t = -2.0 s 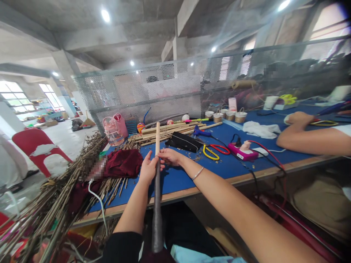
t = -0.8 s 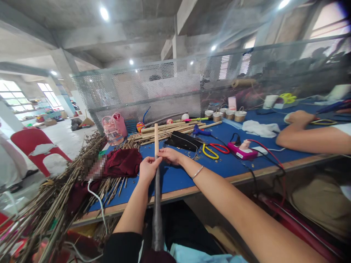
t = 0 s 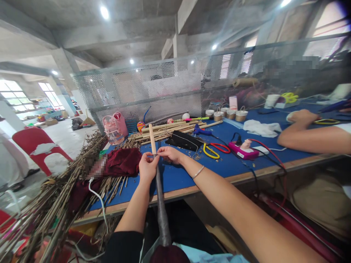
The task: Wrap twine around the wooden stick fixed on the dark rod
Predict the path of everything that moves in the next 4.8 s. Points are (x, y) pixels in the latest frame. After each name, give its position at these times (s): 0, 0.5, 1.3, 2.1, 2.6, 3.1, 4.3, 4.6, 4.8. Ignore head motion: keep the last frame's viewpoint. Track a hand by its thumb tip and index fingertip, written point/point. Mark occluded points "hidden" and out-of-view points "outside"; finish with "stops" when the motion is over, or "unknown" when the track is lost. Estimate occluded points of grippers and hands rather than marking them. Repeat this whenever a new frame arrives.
left hand: (158, 156)/(153, 156) (157, 155)/(152, 156) (158, 154)/(154, 155) (159, 154)/(159, 159) (160, 154)/(159, 159) (160, 154)/(160, 160) (160, 155)/(154, 154) (159, 154)/(155, 152) (162, 156)/(153, 151)
right hand: (157, 154)/(159, 154) (169, 137)/(171, 135) (156, 151)/(160, 152) (156, 152)/(158, 155) stops

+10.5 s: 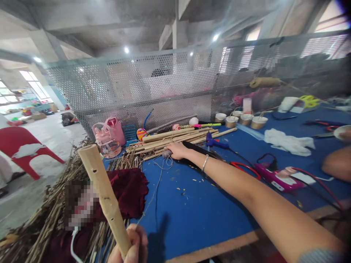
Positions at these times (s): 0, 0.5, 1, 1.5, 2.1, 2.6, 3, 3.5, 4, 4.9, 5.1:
wooden stick with dark gray wrapped shaft: hidden hidden (124, 231) (129, 221) (119, 235) (97, 241) (93, 243) (107, 237) (107, 240) (114, 237) (113, 237)
ball of gray twine: (167, 153) (174, 176) (179, 191) (170, 240) (166, 230) (147, 222) (144, 225) (159, 232) (157, 230) (162, 232) (161, 234)
right hand: (172, 155)/(168, 150) (175, 163)/(171, 160) (170, 186)/(164, 186) (164, 215)/(178, 240) (188, 256)/(162, 224) (200, 178)/(204, 185) (218, 121)/(216, 131) (180, 241)/(166, 224) (191, 161)/(197, 131) (196, 212)/(171, 183) (183, 233)/(179, 229)

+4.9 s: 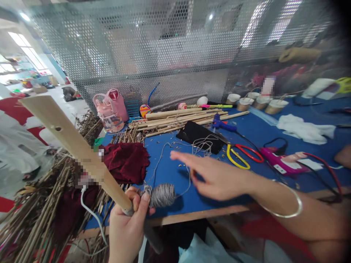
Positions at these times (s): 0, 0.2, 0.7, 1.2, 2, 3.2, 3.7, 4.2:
wooden stick with dark gray wrapped shaft: (117, 196) (116, 196) (122, 193) (117, 195) (118, 195) hidden hidden (156, 199)
right hand: (196, 183)/(174, 157) (182, 198)/(177, 195) (188, 242)/(168, 223) (209, 126)/(209, 115) (227, 125)/(223, 135) (171, 107)/(173, 109) (172, 108)/(175, 104) (170, 214)/(167, 198)

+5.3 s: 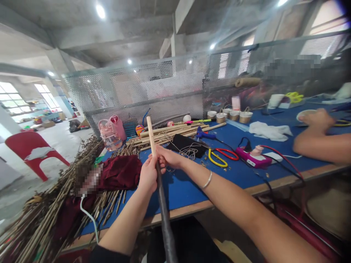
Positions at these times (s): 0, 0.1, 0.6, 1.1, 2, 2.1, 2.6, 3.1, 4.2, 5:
wooden stick with dark gray wrapped shaft: (161, 186) (162, 184) (158, 176) (157, 177) (157, 185) (157, 185) (163, 187) (162, 186) (158, 190) (158, 192)
left hand: (159, 153)/(160, 157) (162, 155)/(163, 159) (157, 156)/(159, 153) (156, 151)/(156, 154) (154, 154)/(157, 151) (154, 154)/(157, 151) (154, 154)/(157, 150) (156, 152)/(157, 147) (154, 156)/(156, 152) (156, 158)/(155, 156)
right hand: (155, 144)/(150, 151) (156, 150)/(152, 160) (157, 156)/(160, 157) (155, 157)/(158, 160) (153, 158)/(159, 161) (153, 158)/(158, 162) (155, 159)/(157, 163) (154, 161)/(154, 166) (154, 163)/(156, 170) (153, 164)/(160, 166)

